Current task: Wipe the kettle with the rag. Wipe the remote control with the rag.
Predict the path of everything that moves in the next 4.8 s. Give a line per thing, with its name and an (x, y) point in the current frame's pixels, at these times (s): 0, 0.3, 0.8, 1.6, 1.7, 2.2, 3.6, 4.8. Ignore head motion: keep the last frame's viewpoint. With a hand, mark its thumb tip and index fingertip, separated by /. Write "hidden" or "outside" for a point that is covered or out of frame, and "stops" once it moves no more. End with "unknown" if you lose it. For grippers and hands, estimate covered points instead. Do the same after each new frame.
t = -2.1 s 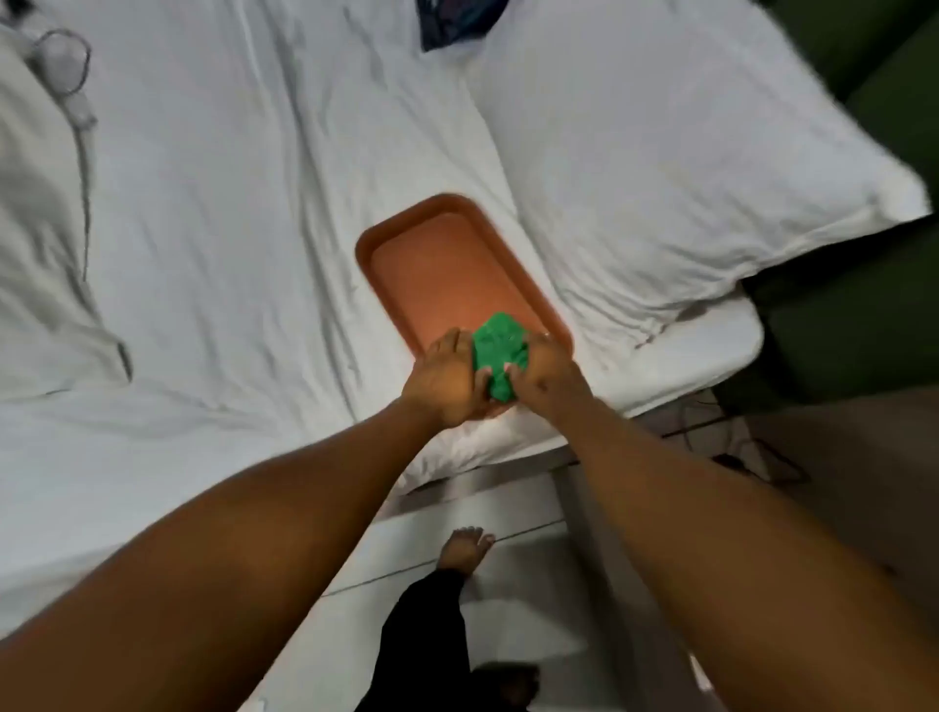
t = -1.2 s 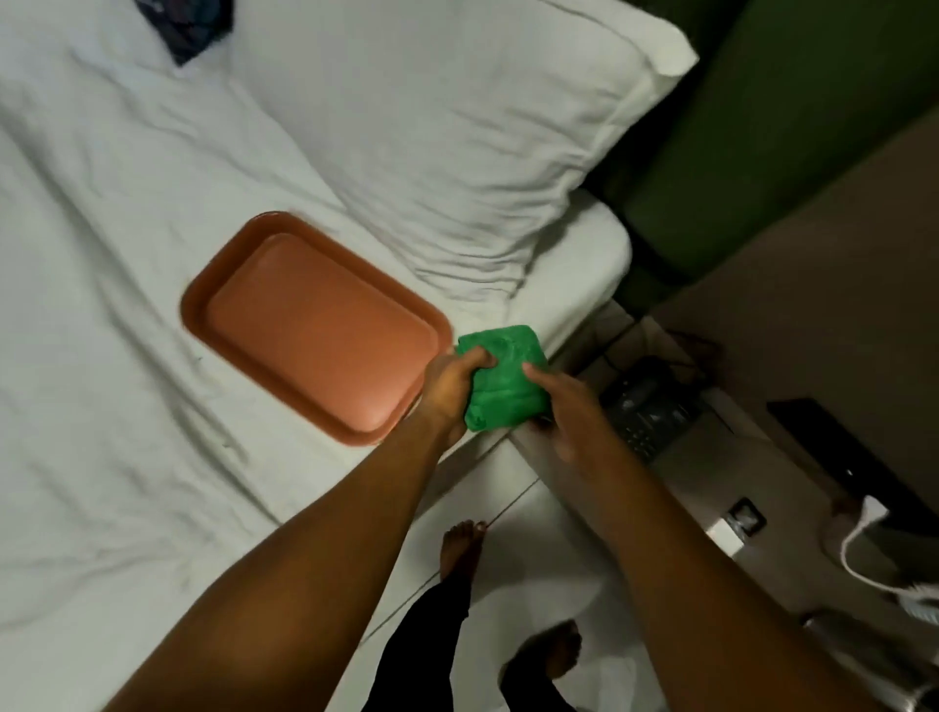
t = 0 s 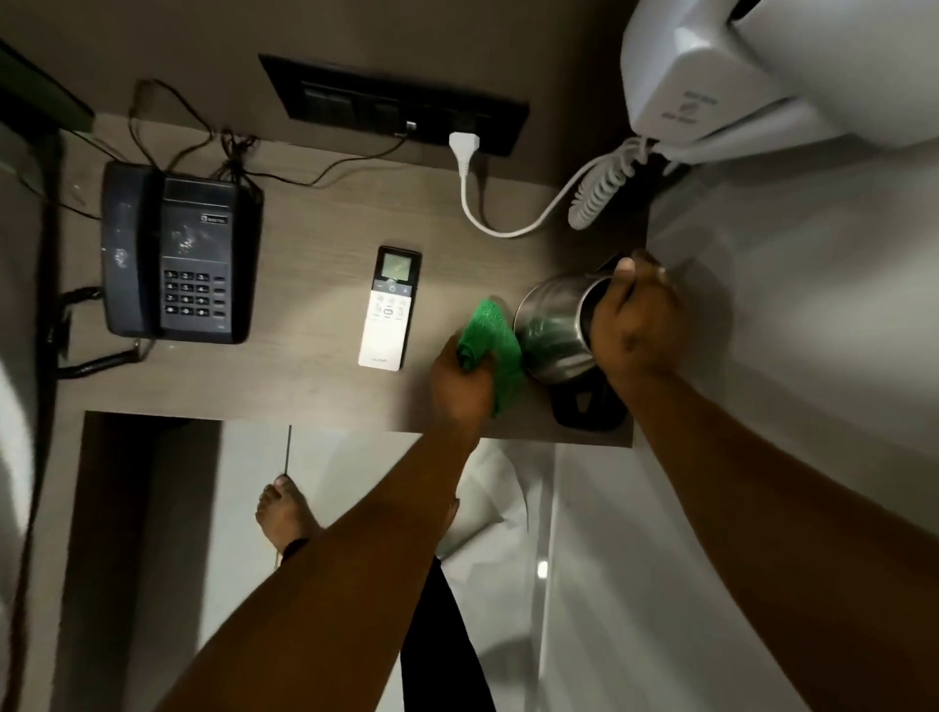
green rag: (491, 349) (513, 338) (541, 354) (563, 290) (568, 314) (570, 278) (427, 263) (390, 298)
left hand: (492, 358)/(482, 336) (489, 309)/(522, 313) (524, 331)/(523, 309) (556, 269)/(574, 259) (556, 298)/(566, 276) (558, 260)/(574, 252) (386, 361)/(359, 333) (396, 354)/(372, 346)
right hand: (630, 262)/(635, 259) (634, 263)/(638, 252) (632, 263)/(636, 252) (631, 263)/(637, 250) (631, 263)/(636, 251) (632, 262)/(636, 250) (429, 289)/(435, 254) (399, 331)/(378, 299)

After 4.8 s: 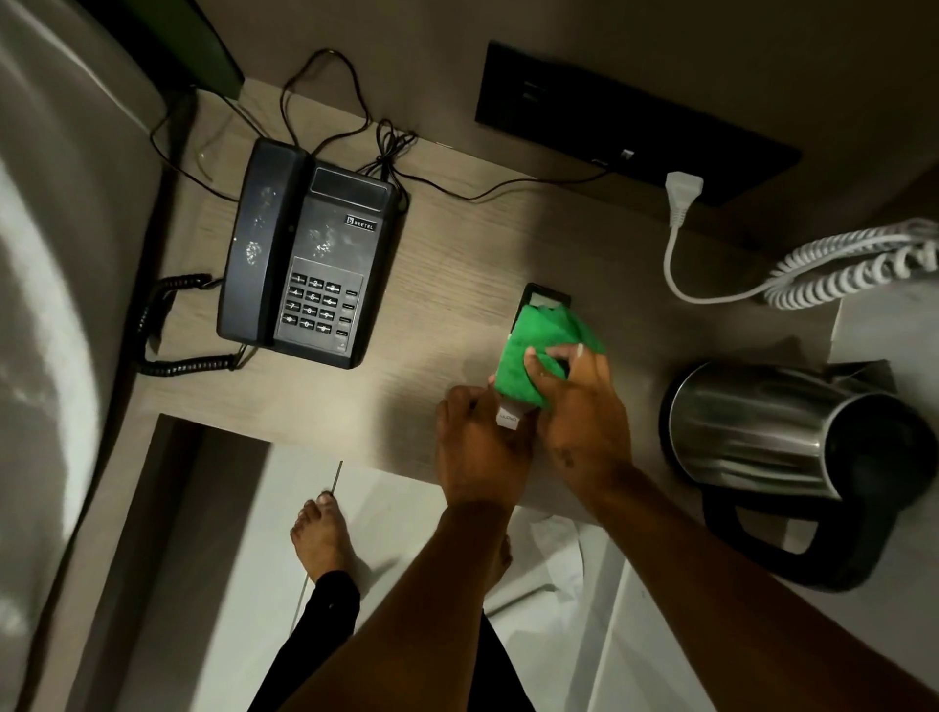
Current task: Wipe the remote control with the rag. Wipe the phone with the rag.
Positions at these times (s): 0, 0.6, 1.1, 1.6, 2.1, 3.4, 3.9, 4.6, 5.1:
green rag: (543, 349) (556, 304) (560, 298) (542, 294) (464, 269) (348, 284) (342, 302) (366, 221) (295, 223)
left hand: (531, 414)/(500, 396) (531, 413)/(495, 385) (532, 415)/(493, 382) (528, 409)/(495, 388) (407, 391)/(268, 342) (346, 340)/(228, 290) (341, 332)/(228, 291) (353, 345)/(223, 286) (281, 332)/(208, 305)
right hand: (545, 390)/(528, 348) (568, 346)/(548, 299) (566, 348)/(553, 298) (545, 348)/(529, 302) (484, 330)/(474, 252) (352, 339)/(321, 285) (337, 362)/(315, 316) (390, 274)/(354, 205) (333, 296)/(279, 216)

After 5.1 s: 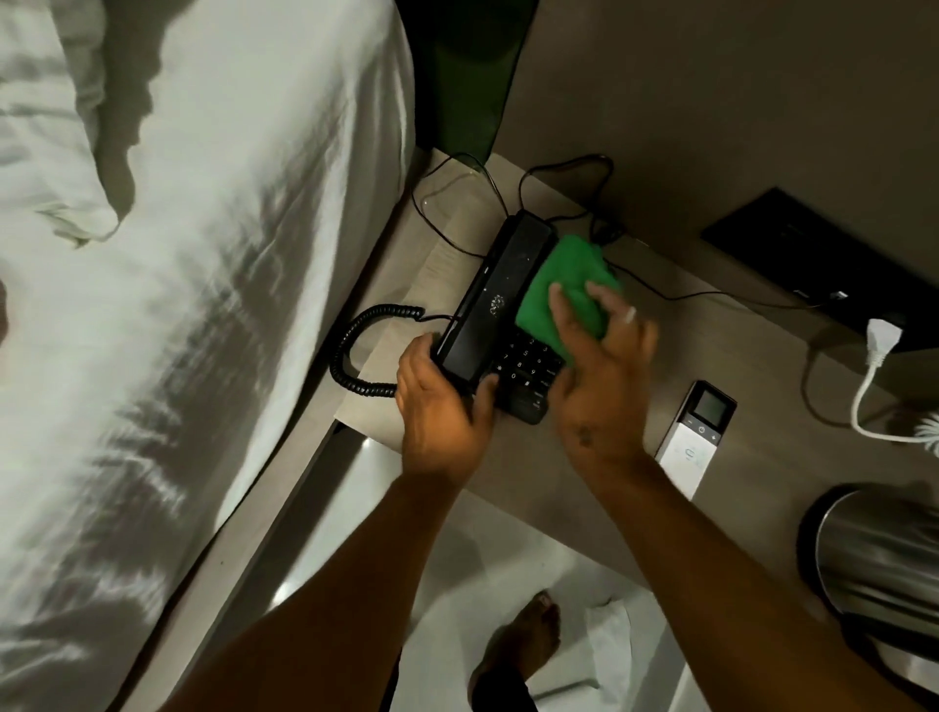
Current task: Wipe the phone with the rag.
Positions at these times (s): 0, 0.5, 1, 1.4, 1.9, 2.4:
green rag: (568, 294) (525, 196) (529, 219) (497, 320) (579, 281) (516, 399)
left hand: (496, 379)/(430, 339) (485, 373)/(441, 350) (485, 375)/(441, 351) (479, 385)/(444, 352) (485, 374)/(439, 353) (427, 386)/(423, 374)
right hand: (576, 362)/(561, 286) (539, 254)/(509, 190) (529, 285)/(494, 216) (496, 392)/(457, 341) (578, 351)/(559, 289) (544, 429)/(542, 365)

